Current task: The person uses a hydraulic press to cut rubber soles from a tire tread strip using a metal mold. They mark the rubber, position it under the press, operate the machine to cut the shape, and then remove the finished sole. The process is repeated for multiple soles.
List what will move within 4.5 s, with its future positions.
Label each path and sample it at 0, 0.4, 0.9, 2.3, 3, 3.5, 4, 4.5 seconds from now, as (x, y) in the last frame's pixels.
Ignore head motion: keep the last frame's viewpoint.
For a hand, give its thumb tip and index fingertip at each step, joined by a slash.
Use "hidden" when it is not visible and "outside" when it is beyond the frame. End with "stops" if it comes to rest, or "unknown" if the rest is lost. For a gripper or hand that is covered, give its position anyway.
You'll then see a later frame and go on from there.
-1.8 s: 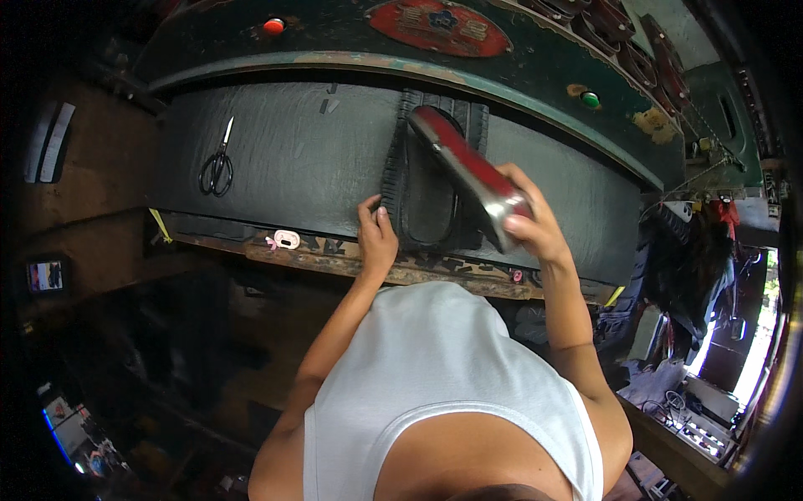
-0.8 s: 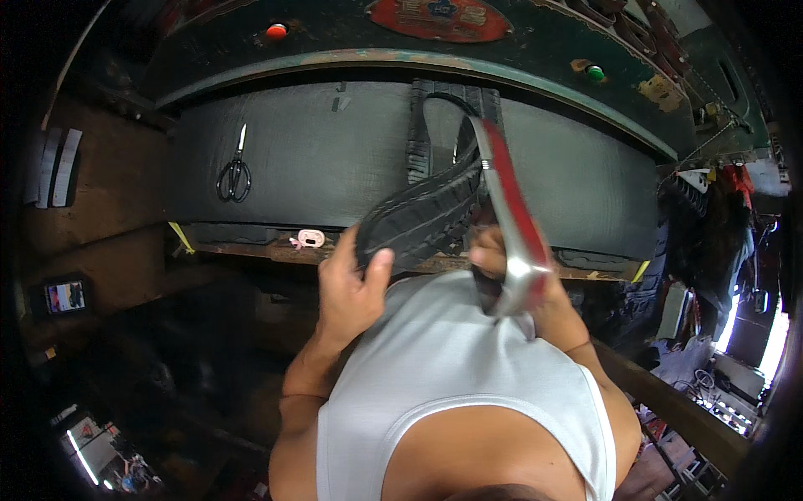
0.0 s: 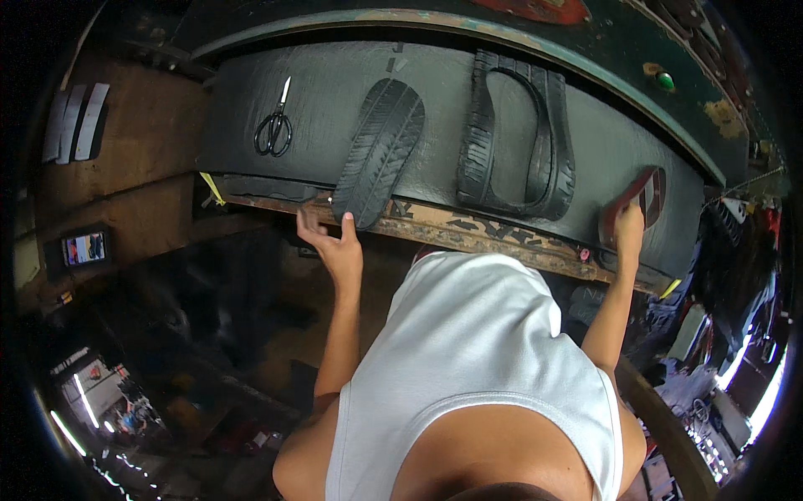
tire tread strip: (517, 138) (517, 138) (517, 138) (517, 138) (520, 141) (522, 143) (524, 137) (510, 158)
black rubber sole: (379, 153) (383, 147) (384, 143) (324, 167) (481, 166) (370, 129) (371, 119) (371, 119)
black rubber sole: hidden hidden (409, 147) (479, 124) hidden hidden hidden hidden
left hand: (358, 211)/(321, 197) (385, 211)/(354, 179) (399, 239)/(380, 207) (329, 288)/(343, 268) (380, 244)/(391, 227) (347, 177)/(333, 172) (382, 180)/(374, 155) (464, 227)/(454, 215)
right hand: (620, 207)/(624, 208) (593, 203)/(604, 193) (447, 206)/(471, 143) (486, 117)/(436, 117) (461, 129)/(450, 123) (578, 180)/(583, 167) (544, 201)/(549, 197) (521, 241)/(537, 249)

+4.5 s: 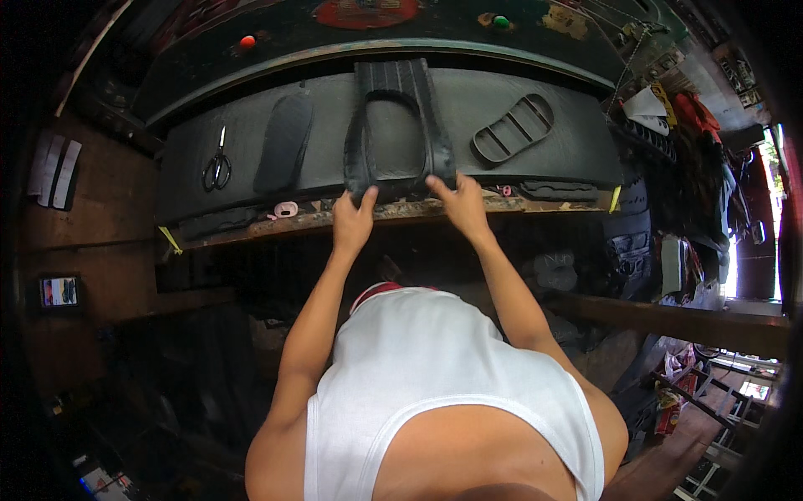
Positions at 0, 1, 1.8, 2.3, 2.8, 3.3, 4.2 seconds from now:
left hand: (376, 188)/(368, 189) (387, 219)/(363, 189) (467, 260)/(469, 234) (605, 464)/(625, 456) (690, 451)/(712, 443) (716, 440)/(730, 438) (751, 368)/(757, 363)
right hand: (428, 180)/(451, 190) (414, 226)/(448, 198) (481, 386)/(500, 383) (522, 458)/(538, 447) (585, 456)/(597, 449) (635, 432)/(646, 424) (695, 354)/(703, 340)

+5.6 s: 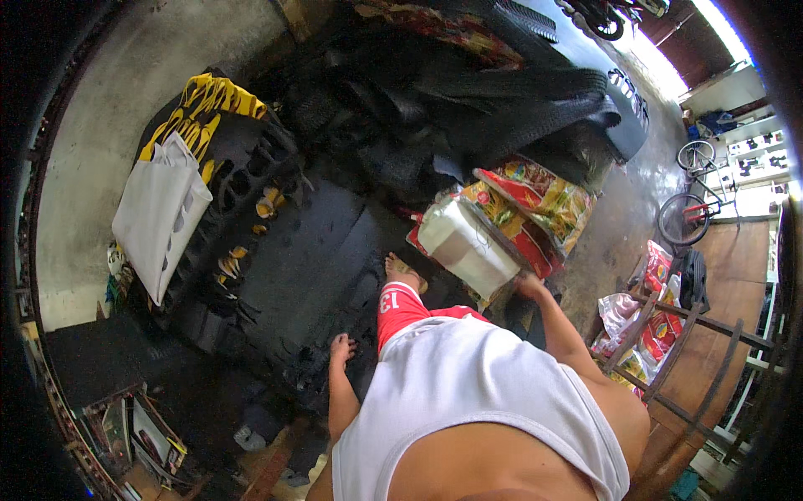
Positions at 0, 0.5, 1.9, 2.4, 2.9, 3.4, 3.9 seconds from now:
left hand: (345, 334)/(347, 335) (300, 249)/(303, 252) outside outside unknown
right hand: (511, 278)/(511, 280) (495, 252)/(496, 254) (483, 157)/(476, 157) (534, 47)/(527, 51) (513, 61)/(504, 67) (451, 61)/(449, 75) (378, 84)/(372, 92)

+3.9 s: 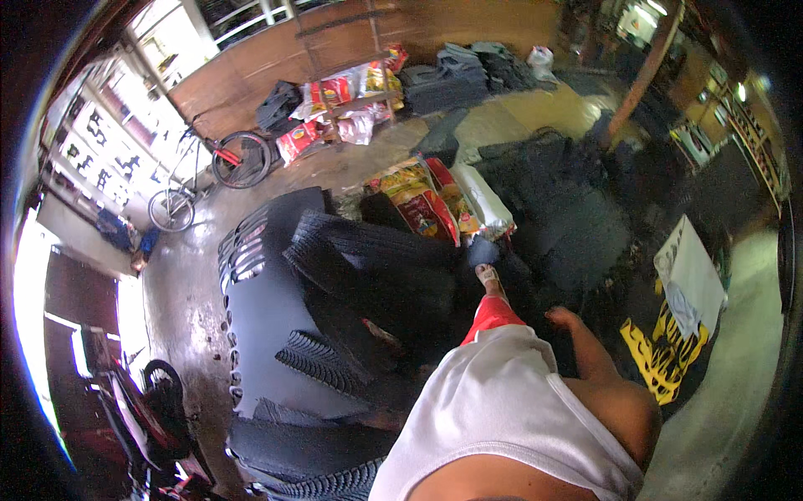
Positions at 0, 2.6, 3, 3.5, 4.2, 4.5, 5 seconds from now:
left hand: (318, 378)/(315, 376) (495, 94)/(489, 97) (510, 78)/(507, 81) (570, 61)/(568, 63) (598, 84)/(595, 83) (638, 107)/(636, 106) (686, 132)/(692, 135)
right hand: (542, 314)/(544, 314) (567, 155)/(565, 159) (588, 88)/(586, 90) (589, 109)/(586, 111) (627, 106)/(628, 112) (655, 114)/(658, 119) (683, 132)/(687, 134)

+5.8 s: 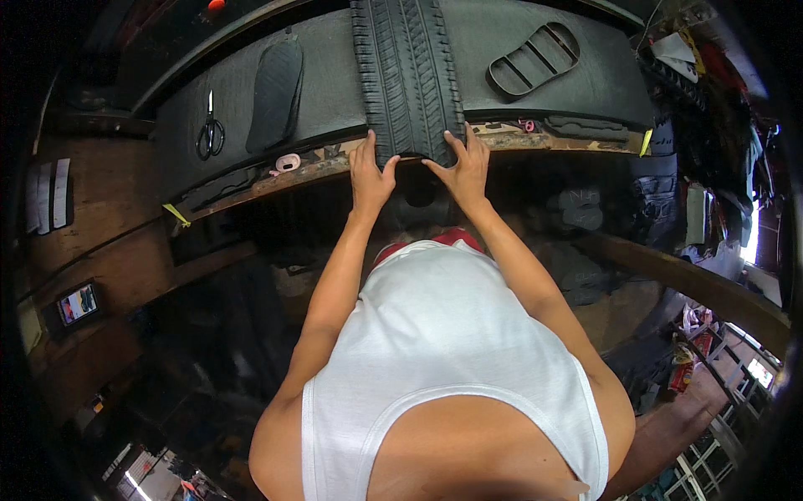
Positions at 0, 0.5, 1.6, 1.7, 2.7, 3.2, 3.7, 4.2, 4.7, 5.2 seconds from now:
metal sole-shaped cutting mold: (533, 60) (533, 60) (533, 60) (533, 60) (533, 60) (528, 54) (389, 46) (390, 62) (391, 63) (392, 68)
left hand: (396, 157)/(371, 131) (388, 153)/(363, 132) (378, 143)/(361, 134) (378, 145)/(362, 135) (370, 132)/(355, 130) (347, 134)/(332, 124) (343, 72)/(342, 72) (378, 64)/(355, 62) (380, 62)/(351, 54) (376, 71)/(352, 54)
right hand: (429, 163)/(447, 133) (440, 167)/(443, 127) (428, 151)/(462, 122) (427, 152)/(461, 124) (430, 145)/(461, 112) (492, 83)/(519, 58) (406, 119)/(385, 75) (429, 122)/(425, 57) (430, 122)/(420, 63) (431, 125)/(421, 64)

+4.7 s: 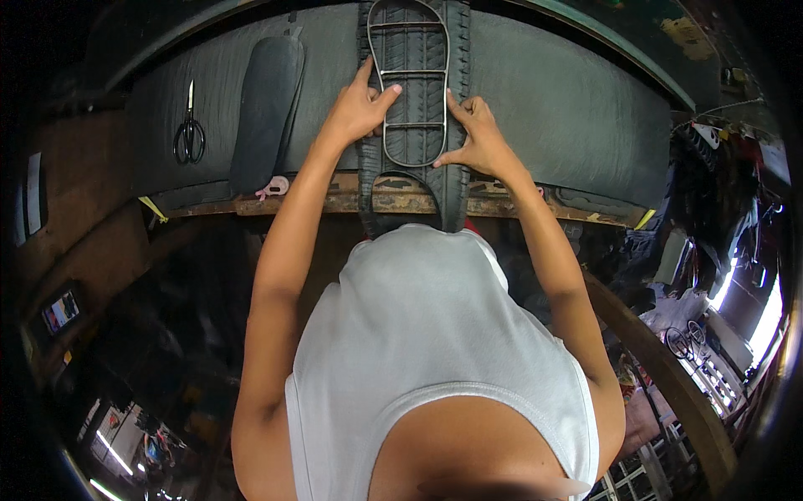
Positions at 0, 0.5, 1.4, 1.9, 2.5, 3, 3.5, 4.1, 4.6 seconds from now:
tire tread strip: (414, 115) (414, 115) (415, 116) (415, 113) (413, 113) (411, 132) stops
left hand: (399, 88)/(365, 62) (391, 97)/(366, 62) (350, 62)/(342, 57) (367, 65)/(355, 65) (365, 65)/(355, 63) (205, 28)/(218, 16) (168, 15)/(138, 10) (162, 48)/(132, 45) (172, 40)/(154, 30)
right hand: (438, 168)/(444, 94) (438, 172)/(445, 96) (477, 82)/(479, 72) (464, 74)/(467, 72) (463, 72)/(466, 71) (577, 40)/(584, 30) (630, 20)/(676, 26) (631, 53)/(679, 53) (623, 49)/(674, 56)

